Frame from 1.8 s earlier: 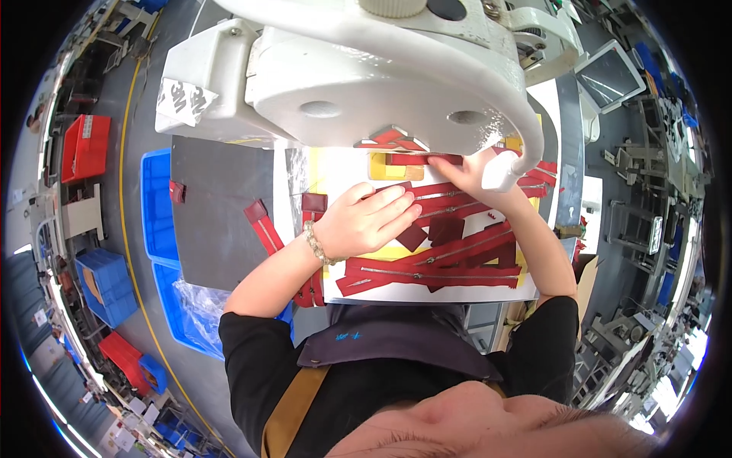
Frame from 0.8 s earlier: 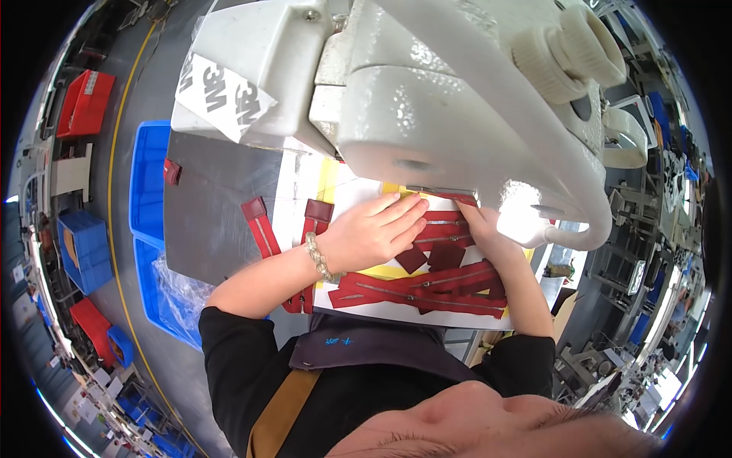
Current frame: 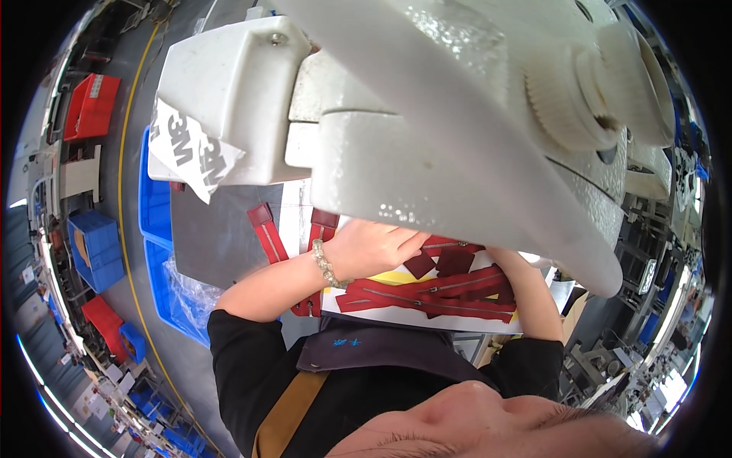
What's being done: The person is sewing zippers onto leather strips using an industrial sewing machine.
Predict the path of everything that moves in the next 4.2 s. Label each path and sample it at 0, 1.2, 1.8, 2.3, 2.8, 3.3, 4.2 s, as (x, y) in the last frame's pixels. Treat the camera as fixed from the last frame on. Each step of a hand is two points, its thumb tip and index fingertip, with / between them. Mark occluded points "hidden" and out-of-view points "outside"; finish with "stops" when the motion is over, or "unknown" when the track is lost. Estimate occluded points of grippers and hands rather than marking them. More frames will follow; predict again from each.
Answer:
left hand: (412, 235)/(425, 223) (397, 242)/(408, 235) (405, 250)/(418, 225) (403, 250)/(421, 220) (400, 240)/(413, 220) (403, 226)/(412, 208) (389, 198)/(402, 178)
right hand: (488, 210)/(481, 189) (484, 198)/(474, 185) (466, 210)/(456, 186) (463, 209)/(457, 181) (450, 210)/(442, 184) (438, 218)/(429, 201) (439, 205)/(433, 187)

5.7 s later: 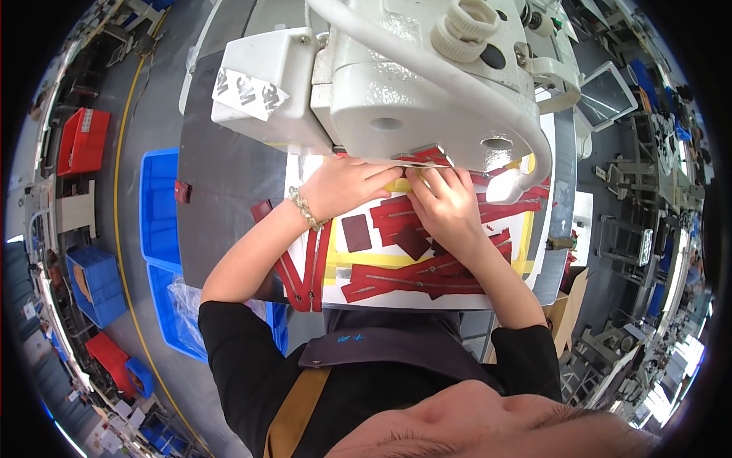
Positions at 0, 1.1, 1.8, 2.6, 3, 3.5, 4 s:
left hand: (386, 193)/(392, 174) (371, 191)/(379, 177) (332, 221)/(319, 203) (325, 231)/(326, 184) (321, 229)/(324, 183) (317, 200)/(315, 160) (372, 188)/(393, 174)

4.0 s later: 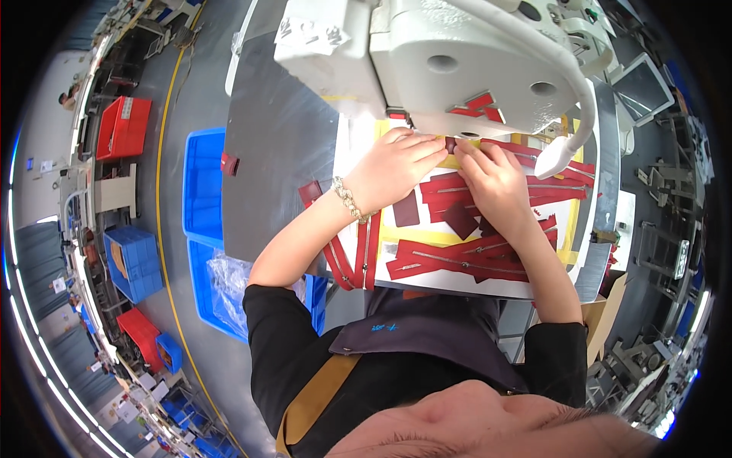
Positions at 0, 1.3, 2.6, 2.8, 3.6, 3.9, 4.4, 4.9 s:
left hand: (421, 167)/(442, 154) (426, 171)/(438, 144) (433, 165)/(446, 142) (432, 164)/(447, 143) (431, 162)/(445, 141) (430, 163)/(443, 141) (432, 163)/(445, 138) (413, 158)/(404, 138)
right hand: (465, 169)/(462, 151) (466, 175)/(458, 151) (478, 178)/(467, 156) (472, 178)/(463, 153) (471, 176)/(461, 151) (470, 176)/(461, 152) (470, 180)/(467, 155) (466, 178)/(472, 167)

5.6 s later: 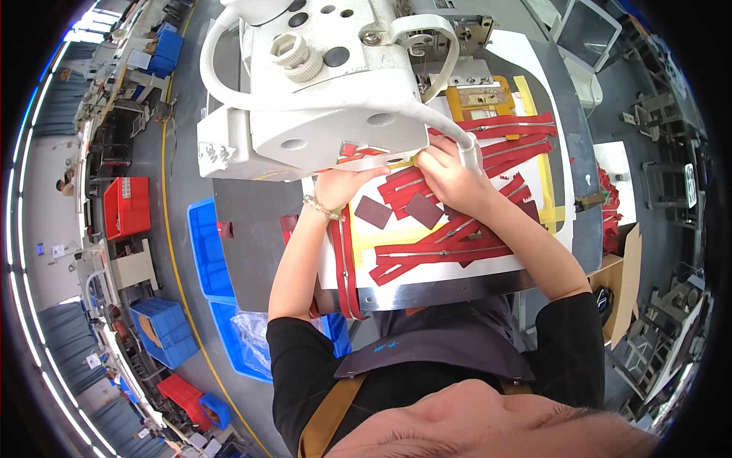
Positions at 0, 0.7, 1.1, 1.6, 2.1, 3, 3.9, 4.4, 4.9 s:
red zipper with leather end tab: (486, 127) (473, 149) (474, 149) (482, 148) (468, 150) (475, 153) (477, 151) (510, 159) (487, 203)
left hand: (387, 174)/(379, 159) (390, 193)/(367, 162) (384, 178)/(374, 161) (373, 173)/(368, 167) (375, 173)/(373, 170) (375, 177)/(372, 174) (373, 179)/(368, 177) (382, 187)/(383, 185) (381, 189)/(375, 187)
right hand: (426, 168)/(420, 157) (433, 187)/(432, 180) (433, 183)/(431, 180) (435, 181)/(438, 168) (444, 121)/(444, 87) (434, 153)/(437, 141) (407, 160)/(417, 159) (467, 165)/(469, 159) (487, 213)/(492, 207)

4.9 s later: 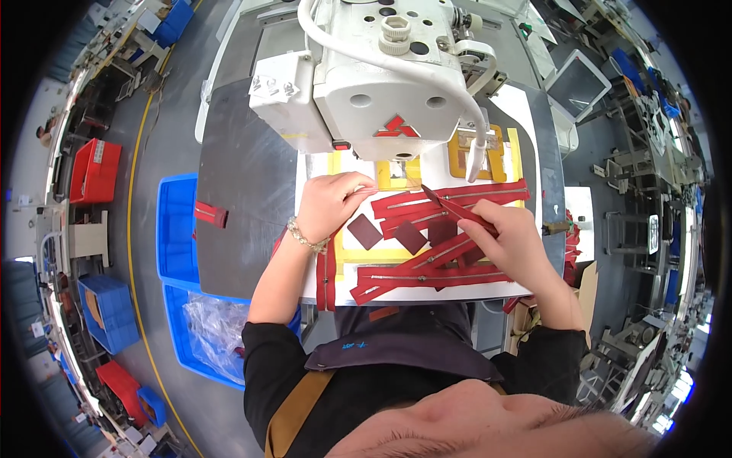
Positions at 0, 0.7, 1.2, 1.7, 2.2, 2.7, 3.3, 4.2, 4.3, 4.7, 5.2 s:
red zipper with leather end tab: (469, 216) (363, 280) (370, 274) (371, 269) (367, 263) (335, 250) (294, 251) (298, 258) (305, 250) (292, 255) (295, 241)
red zipper with leather end tab: (326, 266) (326, 266) (326, 266) (326, 266) (326, 266) (326, 266) (267, 262) (278, 274) (274, 266) (230, 224) (224, 216)
red zipper with leather end tab: (279, 243) (279, 243) (279, 243) (279, 243) (279, 243) (279, 243) (259, 272) (252, 291) (238, 281) (196, 229) (201, 220)
left hand: (375, 189)/(369, 187) (363, 224)/(379, 238) (358, 213)/(366, 225) (371, 211)/(355, 228) (369, 209)/(349, 218) (337, 192)/(321, 198) (274, 269)/(241, 245) (269, 300)/(263, 287) (248, 299)/(246, 278) (193, 244)/(159, 228) (287, 304)/(280, 265)
right hand: (471, 222)/(476, 218) (358, 307)/(335, 285) (367, 292)/(348, 275) (371, 288)/(353, 273) (377, 281)/(356, 273) (362, 307)/(343, 279) (321, 315)/(305, 284) (309, 303)/(297, 261) (314, 298)/(303, 254) (303, 315)/(289, 266) (324, 326)/(302, 285)

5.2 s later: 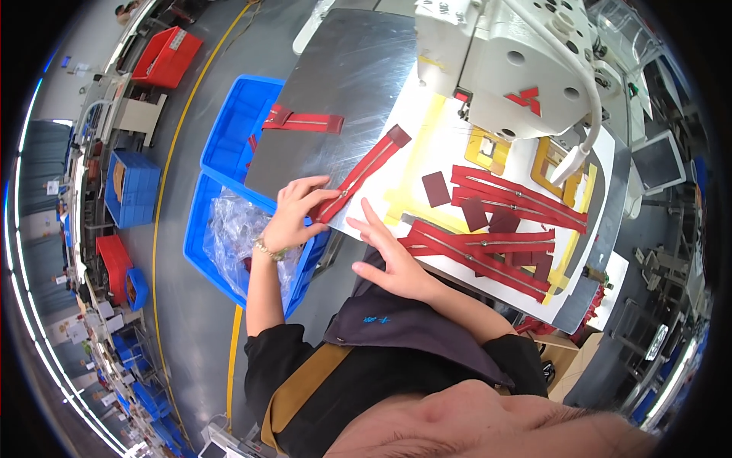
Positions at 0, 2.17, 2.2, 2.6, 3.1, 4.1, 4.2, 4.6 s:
red zipper with leather end tab: (359, 174) (331, 125) stops
dark red leather piece: hidden (476, 251) (475, 256) (466, 268) (499, 203) (492, 198) stops
left hand: (324, 231)/(336, 190) (466, 241)/(473, 237) (461, 252)/(468, 248) (450, 263)/(458, 261) (494, 217)/(493, 204) (486, 197)/(478, 196) stops
right hand: (357, 264)/(353, 215) (475, 272)/(475, 263) (486, 266)/(485, 258) (472, 253)/(471, 257) (507, 202)/(506, 207) (494, 205)/(496, 205) stops

